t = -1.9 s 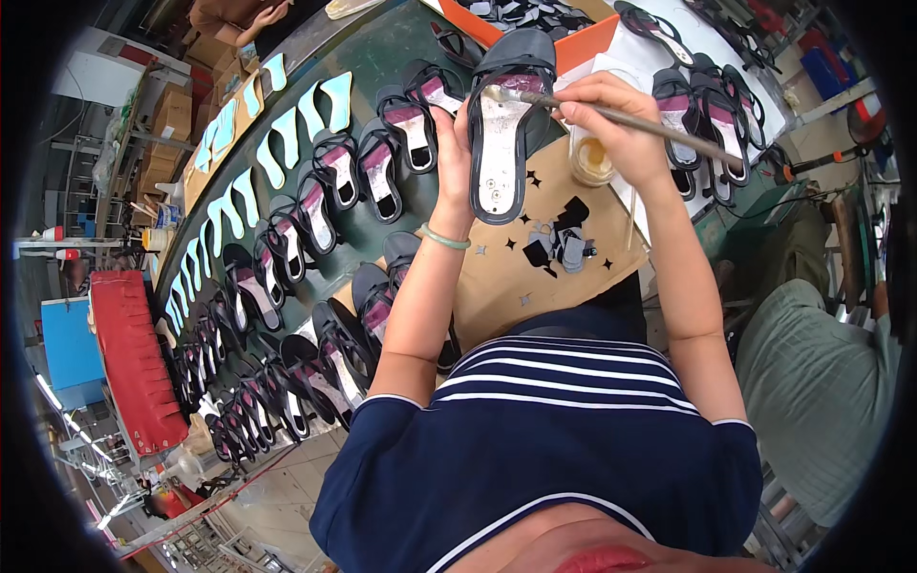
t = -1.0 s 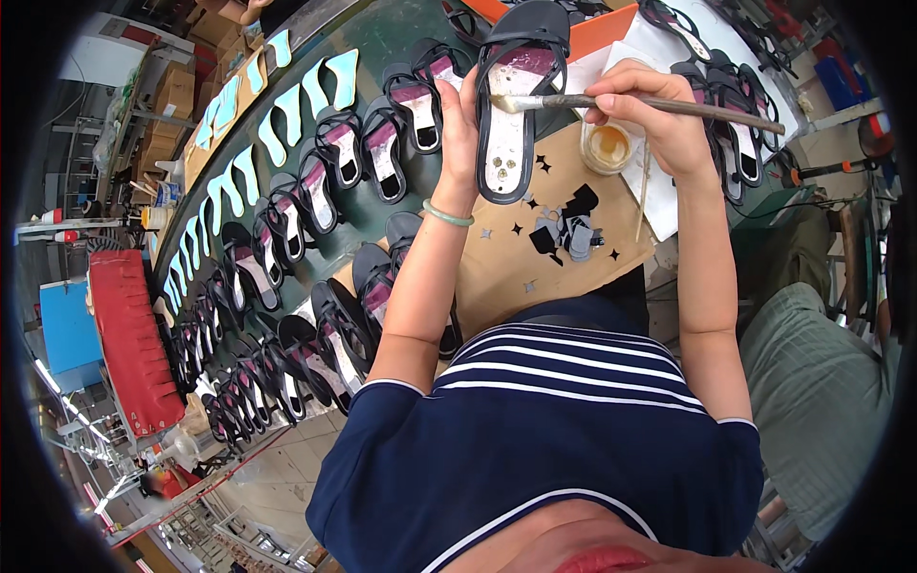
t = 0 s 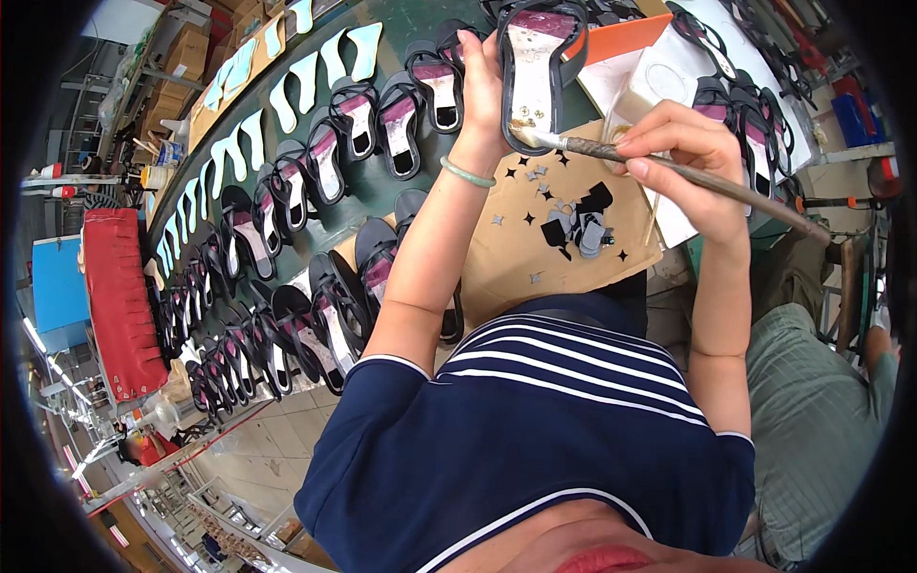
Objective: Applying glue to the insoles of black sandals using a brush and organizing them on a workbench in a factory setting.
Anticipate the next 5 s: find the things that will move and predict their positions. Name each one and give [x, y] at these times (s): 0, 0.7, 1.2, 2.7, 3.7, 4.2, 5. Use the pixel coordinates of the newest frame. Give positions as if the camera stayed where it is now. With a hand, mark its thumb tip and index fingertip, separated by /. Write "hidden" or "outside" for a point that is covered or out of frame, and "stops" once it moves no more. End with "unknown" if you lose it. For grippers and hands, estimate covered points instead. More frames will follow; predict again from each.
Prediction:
long-handled glue brush: [673, 168] [703, 87] [700, 79] [735, 113] [602, 138] [505, 105] [600, 101]
black strappy sandal: [537, 60] [608, 99] [623, 142] [578, 141] [430, 80] [502, 92] [498, 90]
black heel pad: hidden hidden hidden hidden hidden [501, 171] [479, 167]
left hand: [459, 30]/[533, 26] [576, 7]/[635, 65] [644, 85]/[658, 106] [570, 38]/[607, 114] [356, 89]/[403, 59] [423, 79]/[476, 61] [430, 89]/[494, 80]
right hand: [635, 163]/[628, 157] [673, 121]/[651, 96] [676, 118]/[650, 101] [695, 139]/[687, 133] [615, 183]/[616, 178] [507, 160]/[513, 153] [556, 145]/[509, 120]

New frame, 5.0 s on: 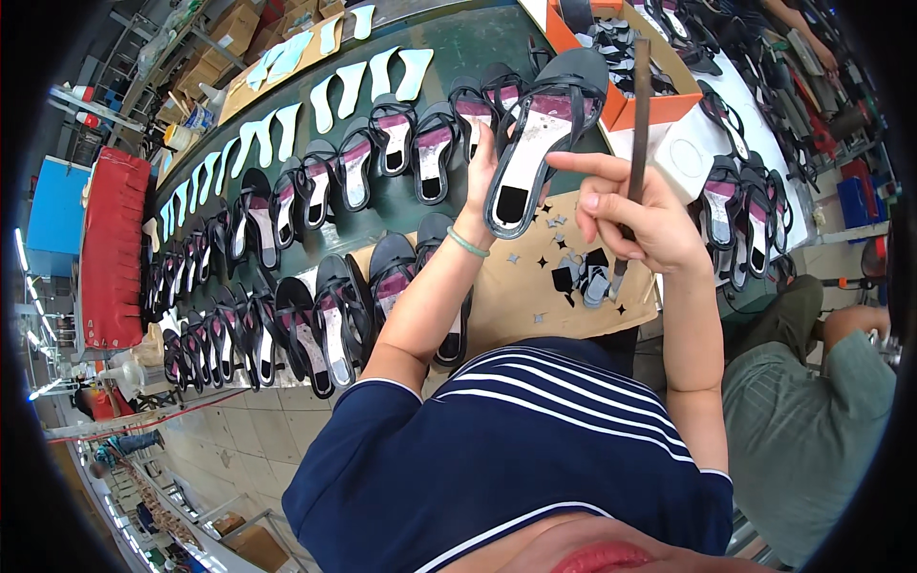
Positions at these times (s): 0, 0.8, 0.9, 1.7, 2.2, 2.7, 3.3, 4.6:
long-handled glue brush: [636, 165] [628, 164] [659, 173] [603, 212] [587, 245] [581, 255] [572, 276] [597, 260]
black strappy sandal: [542, 139] [545, 113] [546, 113] [573, 113] [576, 100] [565, 101] [563, 103] [513, 115]
black heel pad: [510, 205] hidden hidden hidden hidden hidden hidden [526, 178]
left hand: [481, 124]/[540, 128] [534, 126]/[502, 85] [531, 123]/[504, 87] [557, 137]/[534, 95] [564, 143]/[532, 93] [557, 146]/[523, 97] [549, 141]/[517, 96] [470, 112]/[507, 98]
right hand: [592, 197]/[556, 167] [590, 196]/[555, 151] [613, 198]/[567, 159] [622, 207]/[597, 119] [608, 231]/[576, 149] [603, 242]/[578, 147] [594, 269]/[571, 171] [622, 251]/[593, 180]

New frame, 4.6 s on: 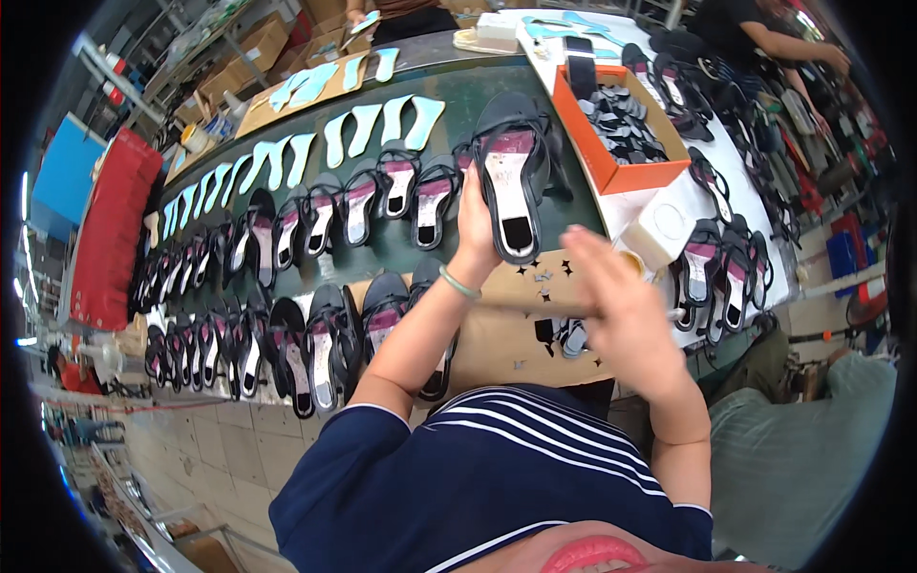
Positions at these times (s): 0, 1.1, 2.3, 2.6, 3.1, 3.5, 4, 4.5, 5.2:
long-handled glue brush: [573, 309] [577, 230] [453, 215] [523, 143] [566, 203] [594, 210] [588, 210] [577, 215] [586, 219]
black strappy sandal: [512, 175] [474, 190] [398, 196] [223, 289] [121, 405] [113, 395] [118, 369] [124, 365] [124, 365]
black heel pad: [517, 233] [486, 274] [398, 264] [252, 288] [186, 390] [152, 397] [147, 372] hidden hidden
left hand: [473, 169]/[508, 159] [425, 201]/[441, 168] [329, 225]/[343, 193] [213, 295]/[223, 269] [164, 410]/[165, 383] [139, 417]/[147, 390] [132, 391]/[151, 384] [132, 389]/[152, 385] [137, 406]/[152, 383]
right hand: [597, 303]/[574, 238] [536, 186]/[531, 191] [423, 188]/[419, 218] [596, 106]/[525, 122] [583, 167]/[557, 182] [613, 176]/[590, 185] [603, 178]/[582, 189] [596, 182]/[576, 191] [612, 189]/[592, 193]

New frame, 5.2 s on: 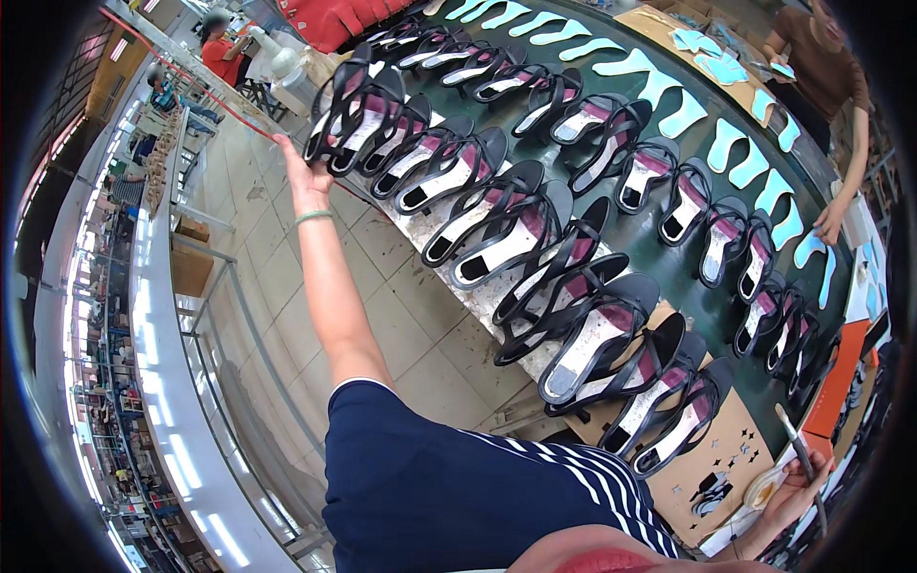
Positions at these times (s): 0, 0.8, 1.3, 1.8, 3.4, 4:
long-handled glue brush: [802, 458] [808, 473] [811, 482] [788, 500] outside [784, 522]
black strappy sandal: [337, 110] [378, 124] hidden hidden hidden hidden
black strappy sandal: [397, 138] [427, 122] [375, 117] hidden hidden hidden
left hand: [273, 138]/[317, 131] [355, 121]/[393, 128] [309, 125]/[355, 137] [345, 136]/[343, 141] unknown
right hand: [826, 466]/[819, 451] [827, 481]/[819, 468] [829, 488]/[823, 474] [805, 517]/[799, 504] [758, 554]/[764, 549] [777, 508]/[775, 503]

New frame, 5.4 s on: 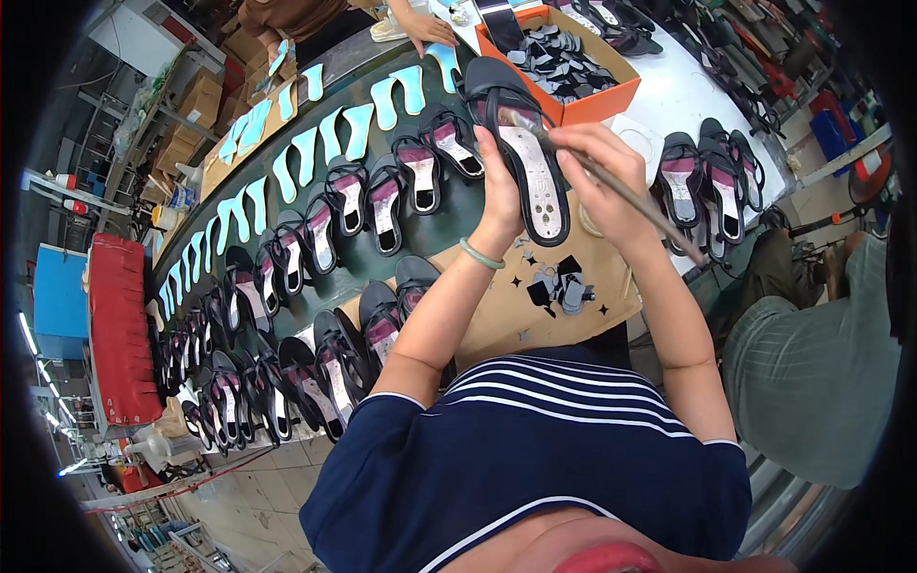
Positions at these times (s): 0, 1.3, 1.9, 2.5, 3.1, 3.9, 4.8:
long-handled glue brush: [609, 182] [573, 195] [569, 194] [572, 209] [555, 219] [566, 248] [566, 211]
black strappy sandal: [521, 150] [517, 148] [509, 153] [496, 149] [481, 148] [464, 143] [501, 149]
left hand: [472, 130]/[539, 132] [473, 133]/[534, 137] [464, 135]/[519, 121] [445, 139]/[494, 116] [432, 157]/[477, 127] [430, 173]/[474, 136] [458, 143]/[508, 125]
right hand: [571, 164]/[562, 146] [539, 169]/[528, 144] [542, 169]/[534, 147] [544, 171]/[536, 149] [533, 182]/[531, 158] [532, 197]/[533, 178] [542, 178]/[542, 159]

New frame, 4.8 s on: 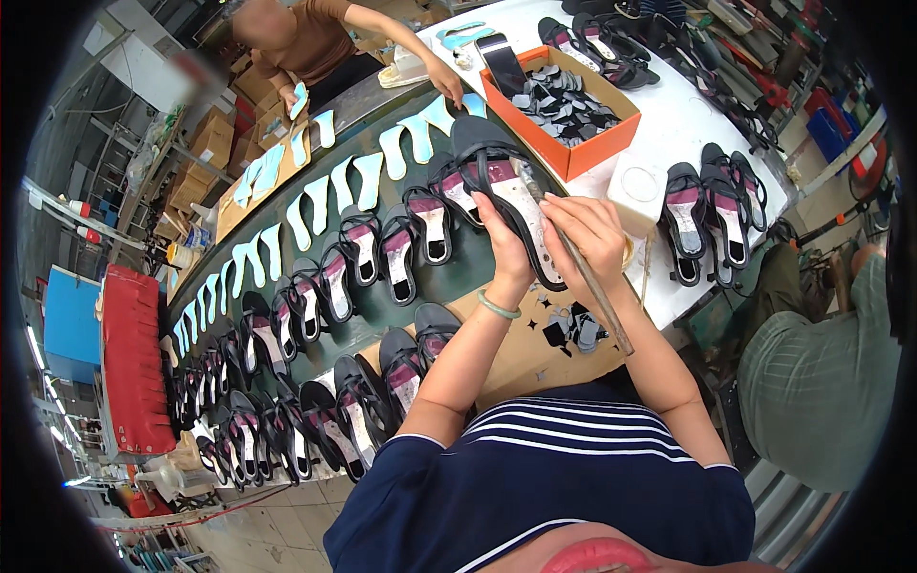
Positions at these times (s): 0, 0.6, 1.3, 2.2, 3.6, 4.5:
long-handled glue brush: [576, 255] [575, 231] [586, 224] [625, 201] [599, 240] [639, 189]
black strappy sandal: [512, 198] [515, 201] [527, 205] stops
left hand: [470, 194]/[516, 172] [469, 189]/[528, 177] [480, 189]/[541, 182] [483, 190]/[544, 180] [468, 189]/[526, 172] [470, 187]/[523, 168]
right hand: [552, 225]/[551, 206] [547, 213]/[545, 196] [548, 207]/[544, 188] [577, 199]/[570, 187] [574, 224]/[569, 208] [597, 193]/[588, 189]

